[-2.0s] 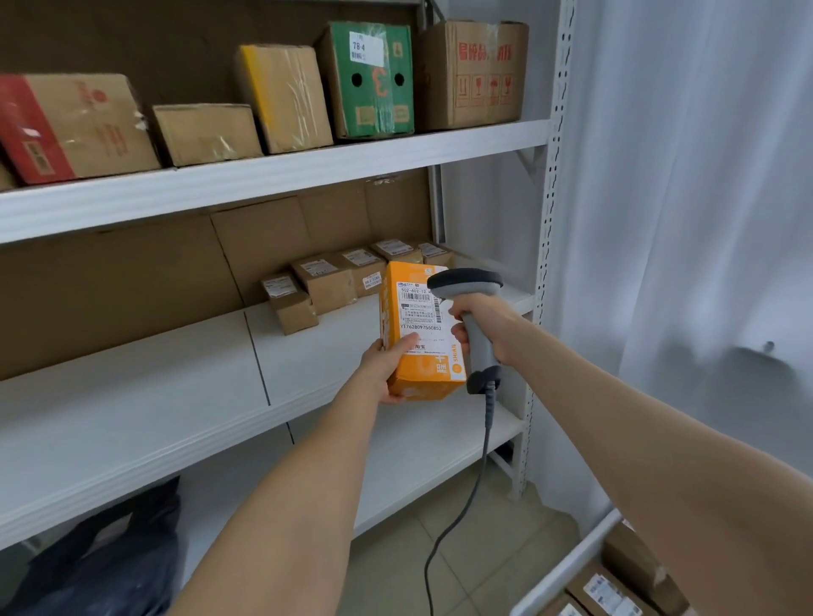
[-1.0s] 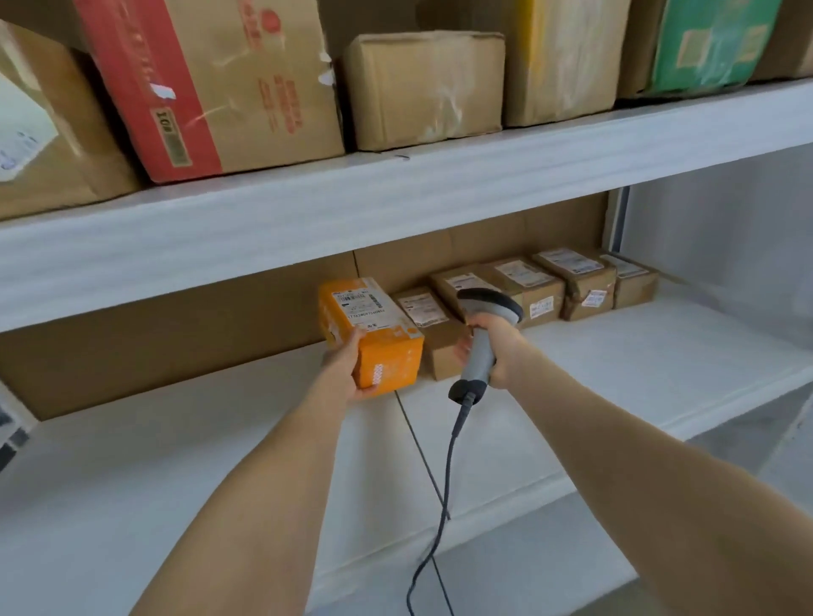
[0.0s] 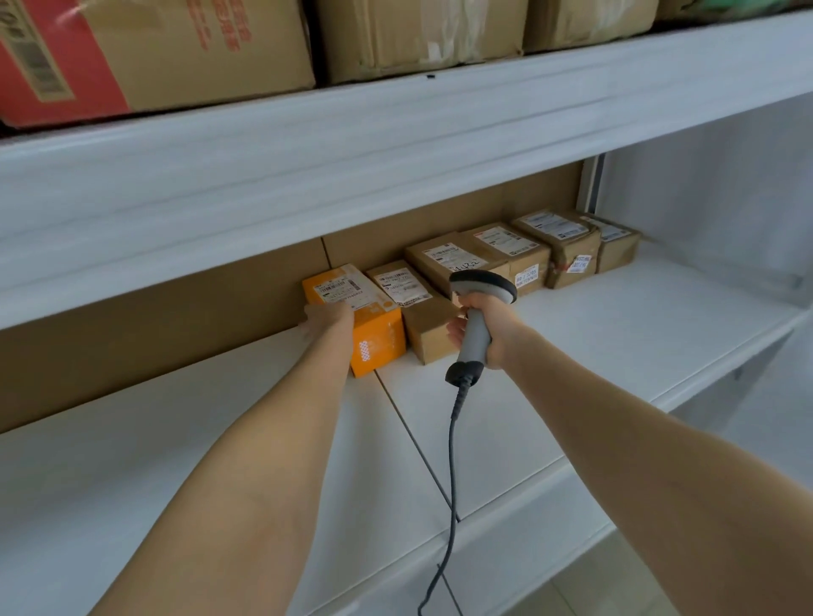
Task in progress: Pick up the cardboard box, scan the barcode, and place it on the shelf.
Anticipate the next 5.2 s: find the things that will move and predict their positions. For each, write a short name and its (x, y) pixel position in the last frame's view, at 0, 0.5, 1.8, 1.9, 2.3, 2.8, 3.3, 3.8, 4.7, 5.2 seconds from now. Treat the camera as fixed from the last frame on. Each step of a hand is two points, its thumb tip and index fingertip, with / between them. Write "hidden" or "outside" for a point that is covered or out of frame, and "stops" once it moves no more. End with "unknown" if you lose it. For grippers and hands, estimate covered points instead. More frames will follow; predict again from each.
gray corded barcode scanner: (476, 324) (688, 386) outside outside outside outside outside outside outside outside
left hand: (342, 304)/(326, 310) (571, 321)/(538, 302) outside outside outside outside outside outside outside outside
right hand: (454, 305)/(459, 315) (662, 356)/(659, 360) outside outside outside outside outside outside outside outside

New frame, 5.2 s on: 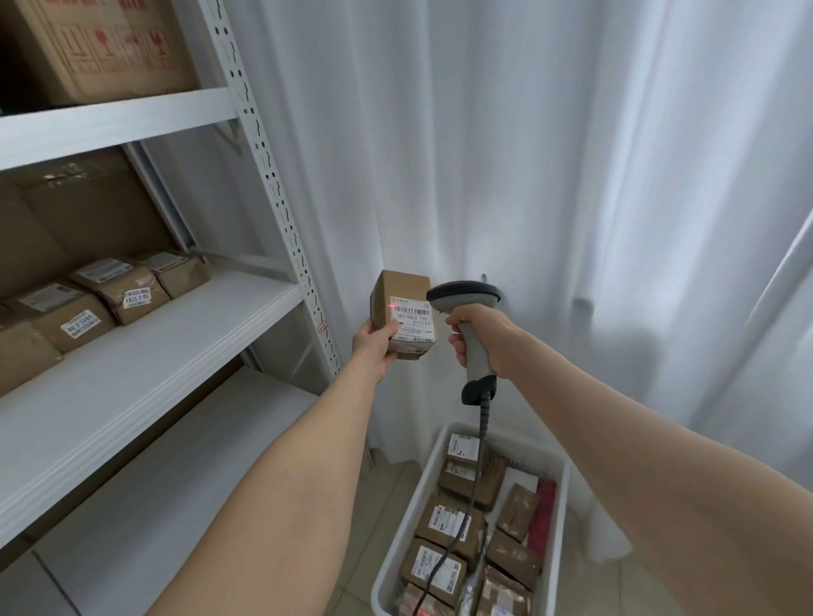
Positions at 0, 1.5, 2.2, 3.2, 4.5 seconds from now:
gray corded barcode scanner: (473, 337) (17, 388) outside outside (115, 530)
small brown cardboard box: (403, 314) outside outside outside outside
left hand: (399, 327)/(390, 320) outside outside outside (61, 478)/(73, 462)
right hand: (448, 327)/(450, 328) outside outside outside (94, 500)/(98, 505)

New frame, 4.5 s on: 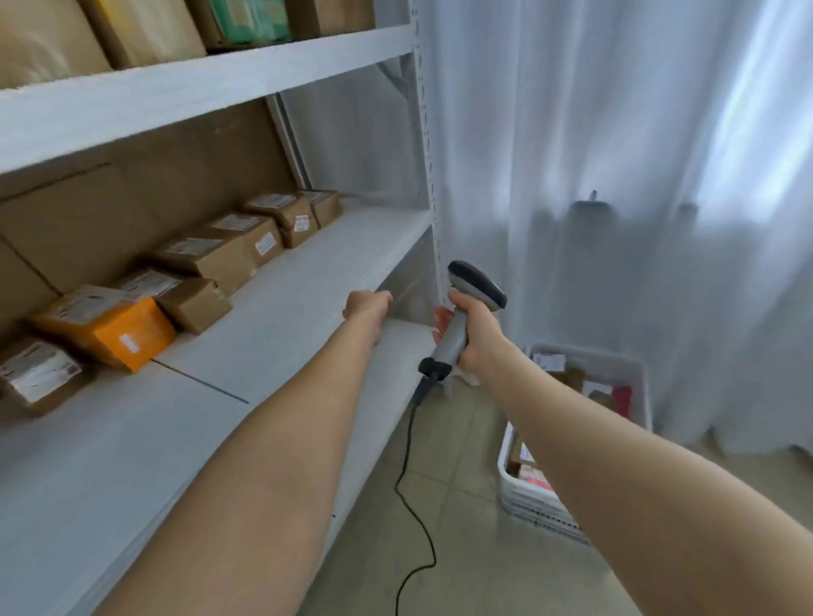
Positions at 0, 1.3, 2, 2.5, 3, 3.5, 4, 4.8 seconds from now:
gray corded barcode scanner: (459, 319) (621, 402) (577, 455) (588, 451) (601, 385) (611, 310) (605, 272) (617, 241)
medium cardboard box with blue-marked label: hidden (553, 441) (553, 441) (561, 438) (571, 366) (578, 289) (576, 230) (591, 197)
left hand: (391, 301)/(377, 300) (574, 384)/(558, 384) (542, 447)/(529, 450) (540, 437)/(530, 438) (546, 366)/(531, 365) (544, 288)/(524, 298) (556, 240)/(544, 244) (566, 228)/(536, 230)
right hand: (442, 299)/(441, 305) (608, 384)/(606, 396) (566, 440)/(563, 450) (580, 438)/(579, 449) (590, 372)/(588, 380) (593, 293)/(592, 305) (589, 259)/(586, 262) (600, 226)/(605, 229)

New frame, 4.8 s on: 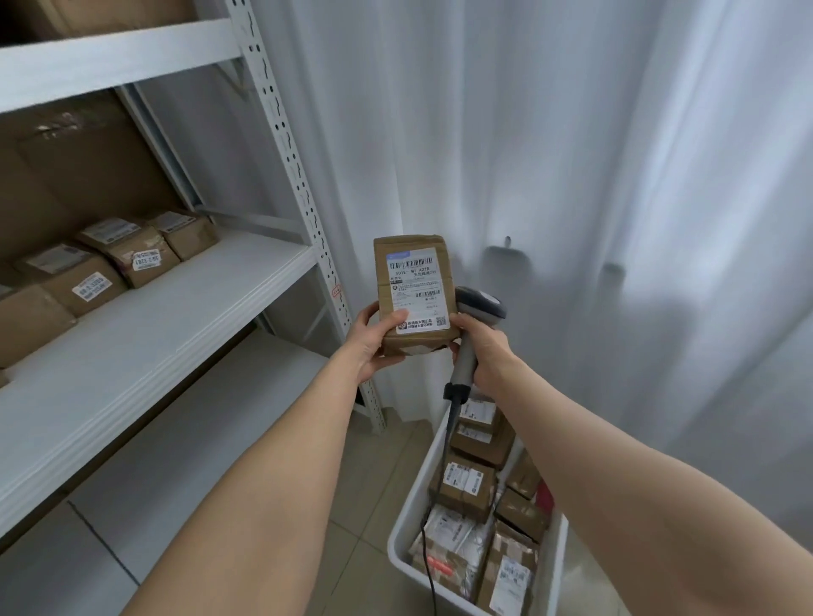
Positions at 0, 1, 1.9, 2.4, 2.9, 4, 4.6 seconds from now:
gray corded barcode scanner: (467, 343) (470, 337) (252, 354) outside outside outside outside
medium cardboard box with blue-marked label: (415, 293) (386, 299) (219, 310) (27, 361) outside outside outside
left hand: (408, 316)/(386, 306) (382, 323)/(363, 309) (150, 348)/(152, 352) outside outside outside outside
right hand: (448, 320)/(456, 323) (444, 325)/(446, 326) (210, 353)/(227, 345) outside outside outside outside

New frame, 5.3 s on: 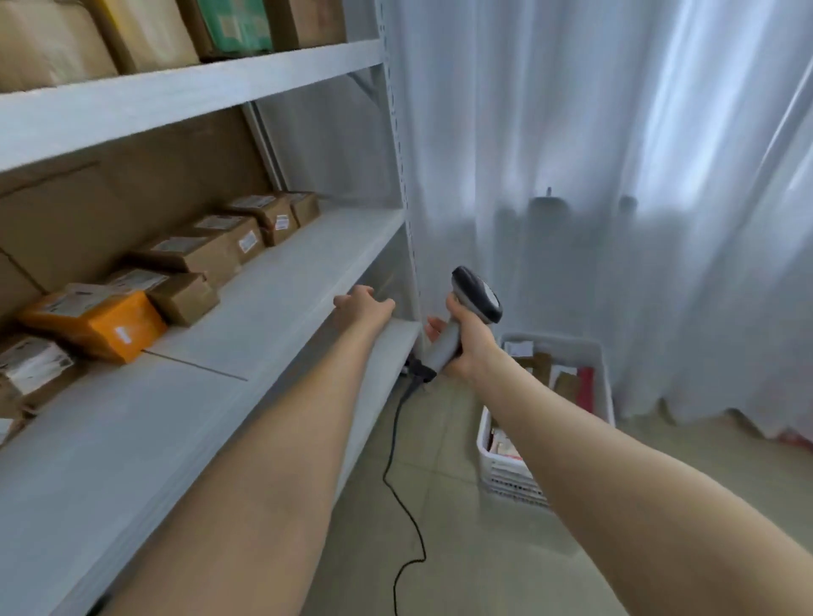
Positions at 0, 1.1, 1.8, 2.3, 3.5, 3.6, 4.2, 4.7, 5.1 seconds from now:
gray corded barcode scanner: (455, 324) (593, 345) (558, 410) (549, 416) (584, 298) (583, 278) (561, 223) (520, 221) (510, 233)
larger creased cardboard box: (525, 401) (525, 401) (525, 401) (523, 406) (546, 280) (544, 258) (516, 190) (463, 215) (454, 222)
left hand: (386, 299)/(367, 290) (551, 333)/(538, 330) (525, 392)/(514, 387) (522, 396)/(501, 396) (530, 278)/(515, 278) (530, 256)/(511, 255) (506, 181)/(467, 188) (442, 197)/(423, 203) (454, 229)/(427, 216)
right hand: (439, 296)/(437, 308) (584, 326)/(580, 341) (549, 400)/(549, 411) (537, 405)/(545, 415) (569, 286)/(575, 297) (569, 268)/(572, 276) (544, 214)/(548, 215) (502, 213)/(506, 212) (491, 230)/(495, 224)

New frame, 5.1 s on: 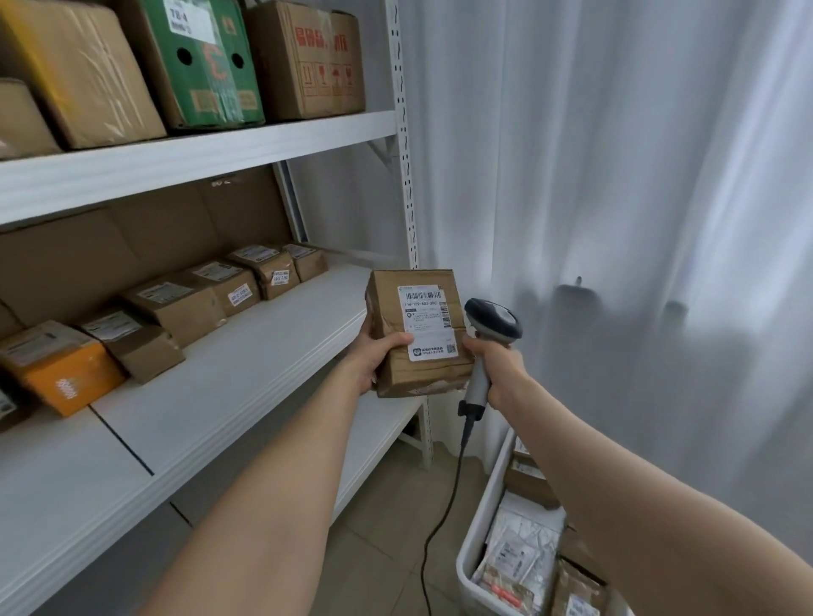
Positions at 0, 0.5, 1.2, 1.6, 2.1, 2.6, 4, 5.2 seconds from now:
gray corded barcode scanner: (483, 356) (486, 361) (492, 362) (488, 368) (451, 380) (296, 426) outside outside
larger creased cardboard box: (418, 330) (413, 357) (400, 361) (397, 363) (350, 370) (193, 417) outside outside
left hand: (415, 340)/(393, 315) (416, 370)/(384, 338) (401, 374)/(363, 341) (400, 377)/(361, 343) (344, 369)/(314, 364) (178, 423)/(156, 430) outside outside
right hand: (460, 348)/(465, 342) (455, 347)/(455, 354) (462, 353)/(464, 354) (455, 354)/(461, 358) (420, 370)/(428, 367) (253, 416)/(270, 412) outside outside

